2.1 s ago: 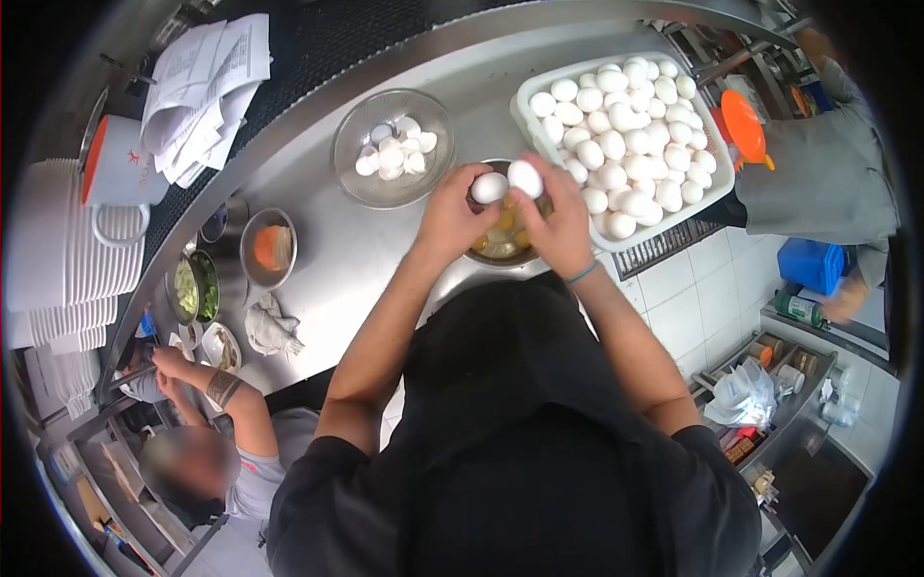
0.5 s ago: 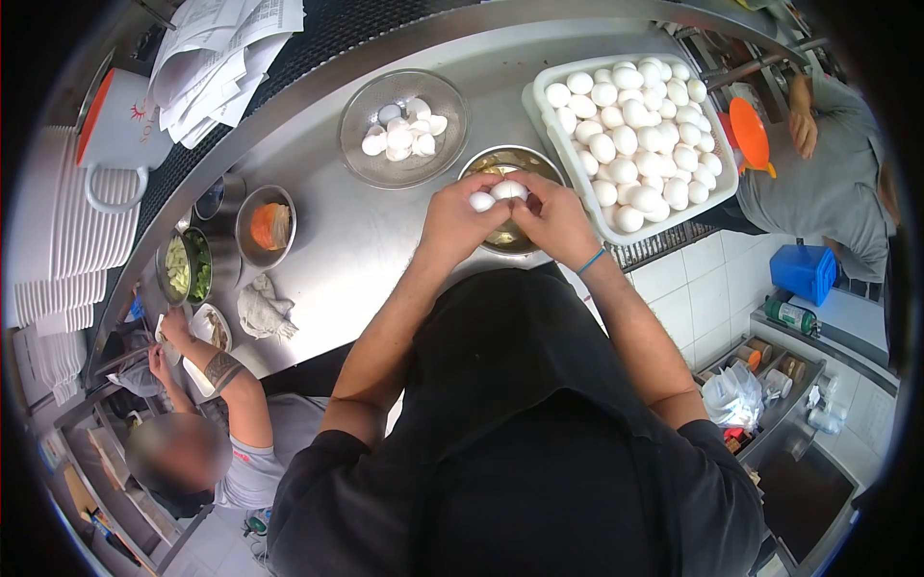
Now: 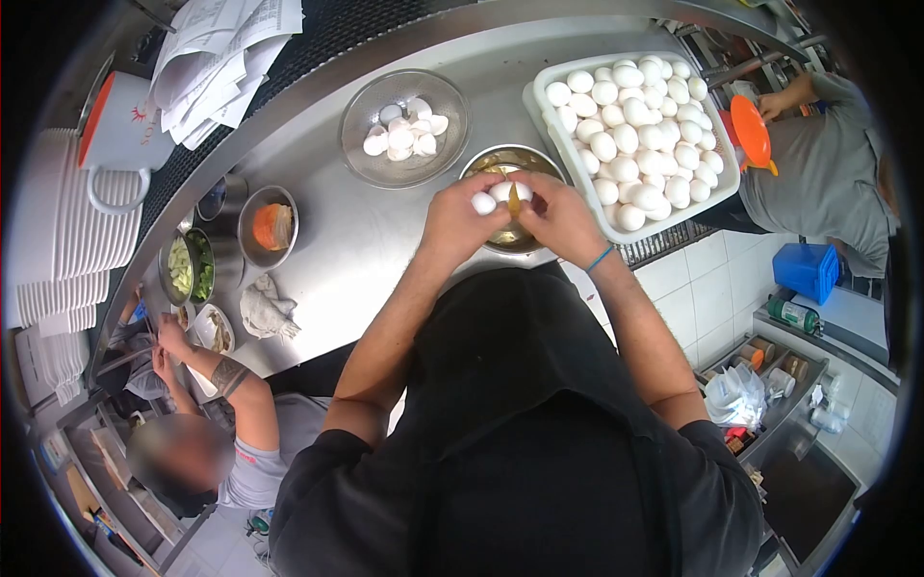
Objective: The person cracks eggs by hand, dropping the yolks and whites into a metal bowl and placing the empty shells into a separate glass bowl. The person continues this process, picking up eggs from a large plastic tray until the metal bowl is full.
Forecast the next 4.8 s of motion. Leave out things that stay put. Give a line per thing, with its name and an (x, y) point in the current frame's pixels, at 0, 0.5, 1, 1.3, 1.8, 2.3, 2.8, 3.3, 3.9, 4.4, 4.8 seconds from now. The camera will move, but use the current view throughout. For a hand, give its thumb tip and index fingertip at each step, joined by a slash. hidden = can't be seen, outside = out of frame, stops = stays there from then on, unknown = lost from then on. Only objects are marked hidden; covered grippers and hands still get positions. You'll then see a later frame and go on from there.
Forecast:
white egg: (484, 203) (429, 176) (386, 177) (453, 171) (483, 174) (477, 188) (485, 195) (480, 199) (366, 140) (422, 172) (497, 173)
white egg: (511, 192) (462, 154) hidden hidden hidden hidden hidden hidden hidden hidden hidden
white egg: hidden hidden hidden (624, 77) (510, 157) (520, 177) (515, 191) (509, 198) (439, 111) hidden hidden
white egg: hidden hidden hidden hidden hidden hidden hidden hidden hidden (635, 109) (648, 84)
left hand: (507, 207)/(501, 180) (441, 171)/(436, 137) (401, 171)/(391, 161) (466, 185)/(450, 157) (503, 189)/(486, 152) (495, 203)/(489, 162) (506, 204)/(515, 172) (494, 213)/(512, 184) (389, 132)/(368, 103) (423, 166)/(425, 151) (513, 193)/(498, 158)
right hand: (522, 206)/(513, 179) (490, 171)/(469, 130) (628, 83)/(615, 56) (625, 86)/(618, 60) (501, 177)/(509, 135) (520, 175)/(518, 166) (515, 184)/(508, 186) (515, 198)/(508, 195) (452, 127)/(460, 90) (626, 114)/(641, 97) (632, 94)/(646, 63)

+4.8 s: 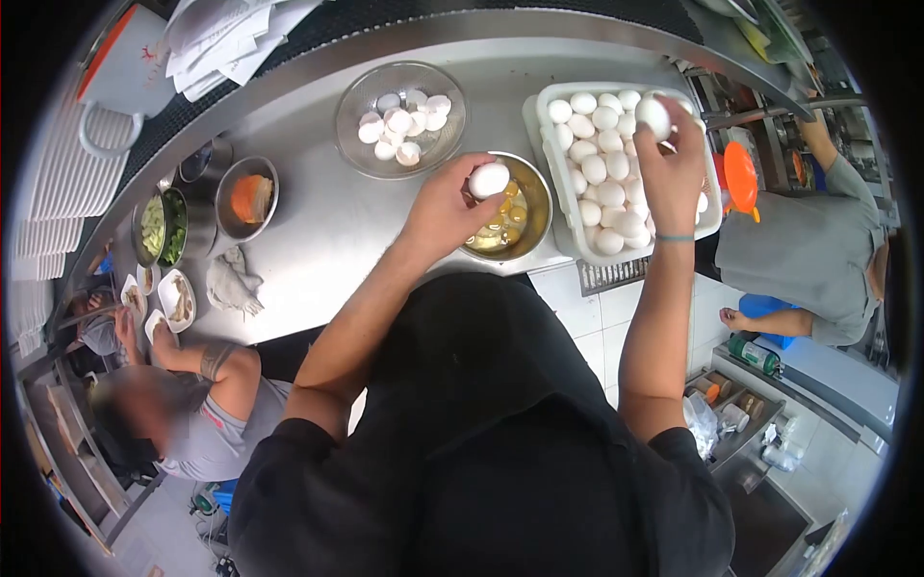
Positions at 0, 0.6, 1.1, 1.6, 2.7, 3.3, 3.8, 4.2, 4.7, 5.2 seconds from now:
white egg: (488, 179) (474, 194) (470, 196) (468, 199) (467, 198) (462, 202) (365, 152) (381, 171) (485, 186) (472, 193)
white egg: (654, 118) (517, 181) (504, 191) (496, 193) (493, 192) (487, 193) hidden hidden hidden hidden
white egg: hidden hidden hidden hidden hidden hidden hidden (639, 162) (608, 145) (516, 178)
left hand: (501, 201)/(492, 164) (482, 214)/(479, 180) (501, 209)/(503, 180) (494, 209)/(487, 184) (492, 205)/(487, 186) (475, 209)/(482, 182) (394, 144)/(377, 111) (395, 181)/(382, 157) (496, 205)/(488, 169) (483, 211)/(476, 176)
right hand: (636, 125)/(657, 98) (507, 189)/(517, 167) (515, 188)/(504, 179) (498, 208)/(498, 185) (494, 205)/(496, 180) (515, 201)/(491, 176) (501, 145)/(495, 102) (632, 174)/(640, 151) (582, 164)/(630, 145) (508, 191)/(531, 169)

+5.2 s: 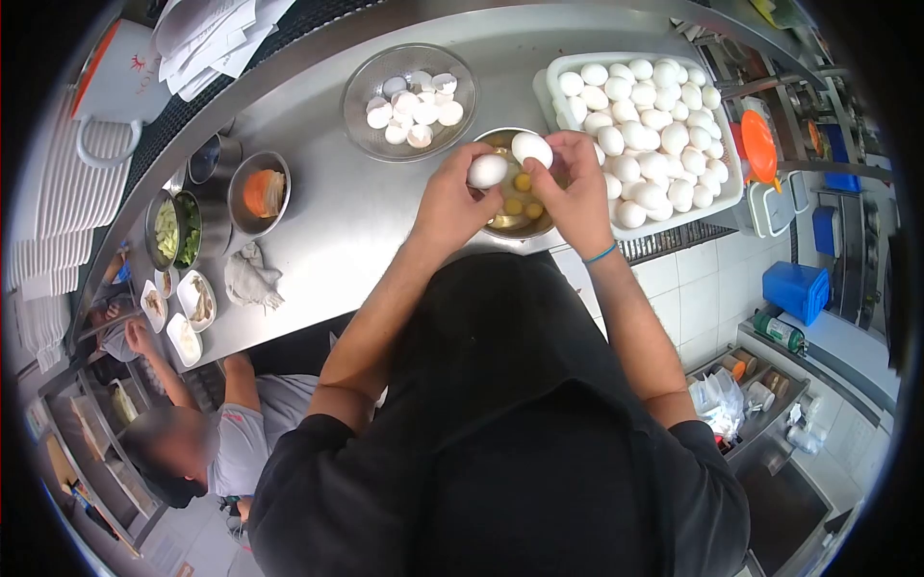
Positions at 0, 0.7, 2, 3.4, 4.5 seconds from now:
white egg: (487, 170) (485, 182) (382, 156) (477, 180) (480, 185)
white egg: (531, 151) (522, 181) hidden hidden hidden
white egg: hidden hidden (600, 121) (517, 173) (507, 175)
left hand: (499, 188)/(490, 153) (510, 195)/(522, 162) (400, 158)/(375, 133) (508, 192)/(510, 154) (492, 190)/(496, 160)
right hand: (524, 165)/(546, 142) (531, 176)/(527, 167) (592, 121)/(597, 98) (532, 169)/(513, 158) (534, 188)/(516, 164)

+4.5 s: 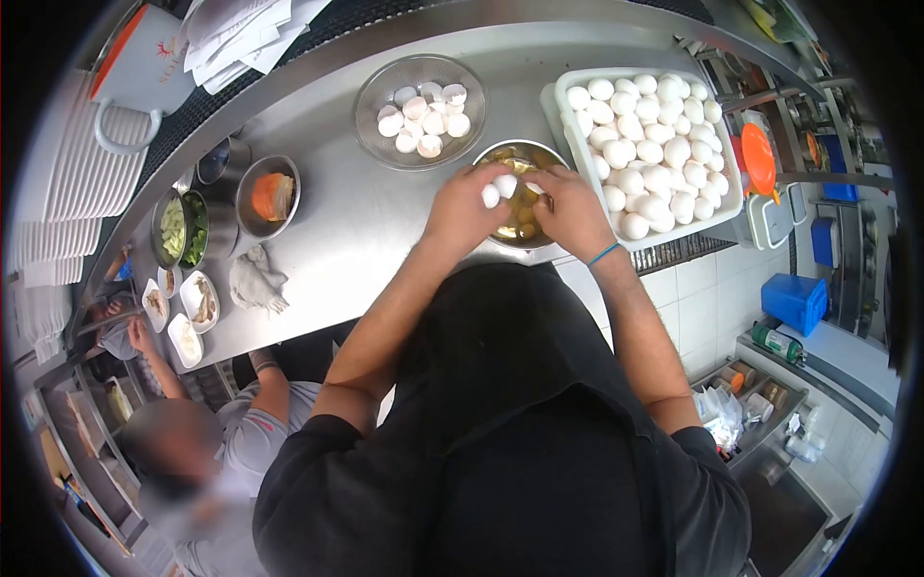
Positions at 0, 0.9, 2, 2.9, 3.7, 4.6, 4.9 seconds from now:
white egg: (489, 195) (466, 169) (496, 190) (492, 193) (385, 139) (510, 177) (496, 182)
white egg: hidden (650, 177) (534, 191) (519, 190) hidden hidden hidden
white egg: hidden hidden hidden hidden hidden (564, 160) (532, 168)
left hand: (501, 200)/(505, 171) (479, 186)/(470, 156) (519, 206)/(519, 175) (515, 203)/(510, 180) (417, 134)/(388, 108) (520, 195)/(511, 161) (505, 199)/(499, 161)
right hand: (542, 199)/(525, 175) (650, 188)/(648, 163) (535, 180)/(522, 186) (521, 202)/(518, 177) (513, 149)/(516, 97) (543, 171)/(569, 127) (521, 177)/(536, 141)

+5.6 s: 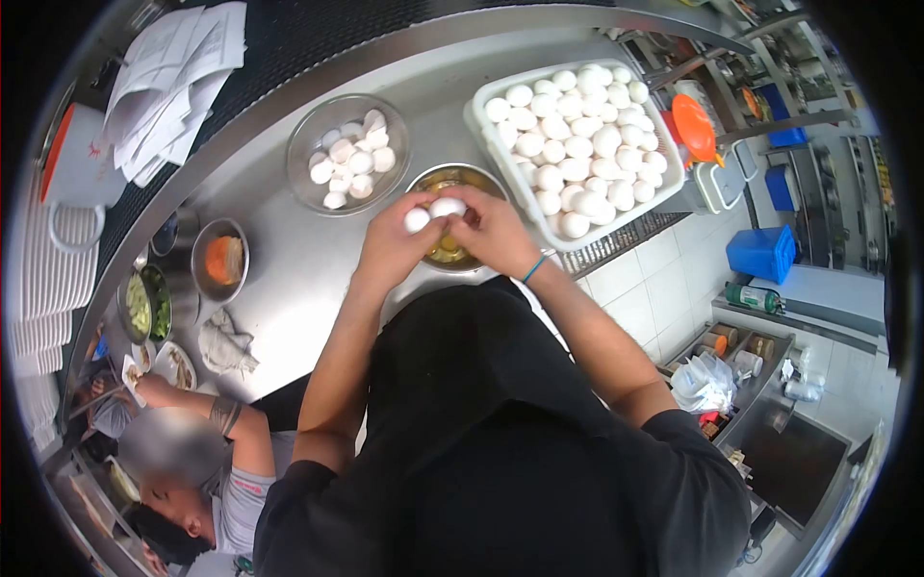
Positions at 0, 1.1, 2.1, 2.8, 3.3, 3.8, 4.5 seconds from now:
white egg: (417, 219) (389, 210) (425, 205) (410, 214) (412, 222) (417, 224) (305, 189)
white egg: (448, 208) (423, 191) hidden hidden hidden hidden hidden
white egg: hidden hidden (522, 133) (451, 195) (440, 213) (444, 213) hidden
left hand: (444, 220)/(437, 200) (410, 207)/(396, 177) (440, 220)/(421, 192) (437, 223)/(419, 191) (443, 231)/(433, 206) (439, 232)/(435, 206) (333, 175)/(305, 155)
right hand: (449, 222)/(447, 195) (452, 206)/(430, 170) (515, 151)/(524, 111) (455, 195)/(451, 180) (450, 220)/(438, 197) (458, 224)/(445, 203) (469, 186)/(469, 140)

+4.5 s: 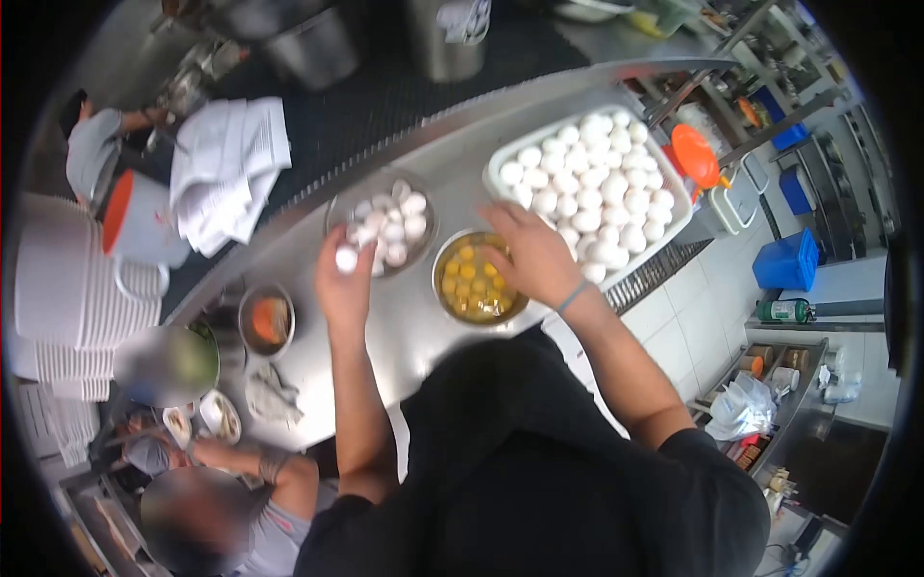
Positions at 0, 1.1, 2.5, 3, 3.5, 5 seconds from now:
white egg: (346, 258) (475, 264) (451, 287) (460, 295) (352, 237) (478, 279)
white egg: hidden (551, 229) (480, 280) (482, 286) hidden hidden
left hand: (370, 246)/(344, 228) (491, 274)/(477, 249) (475, 290)/(468, 271) (474, 306)/(468, 280) (372, 231)/(342, 213) (493, 292)/(479, 263)
right hand: (490, 250)/(486, 209) (532, 243)/(555, 202) (483, 294)/(473, 264) (497, 297)/(479, 275) (451, 221)/(451, 182) (545, 265)/(555, 230)

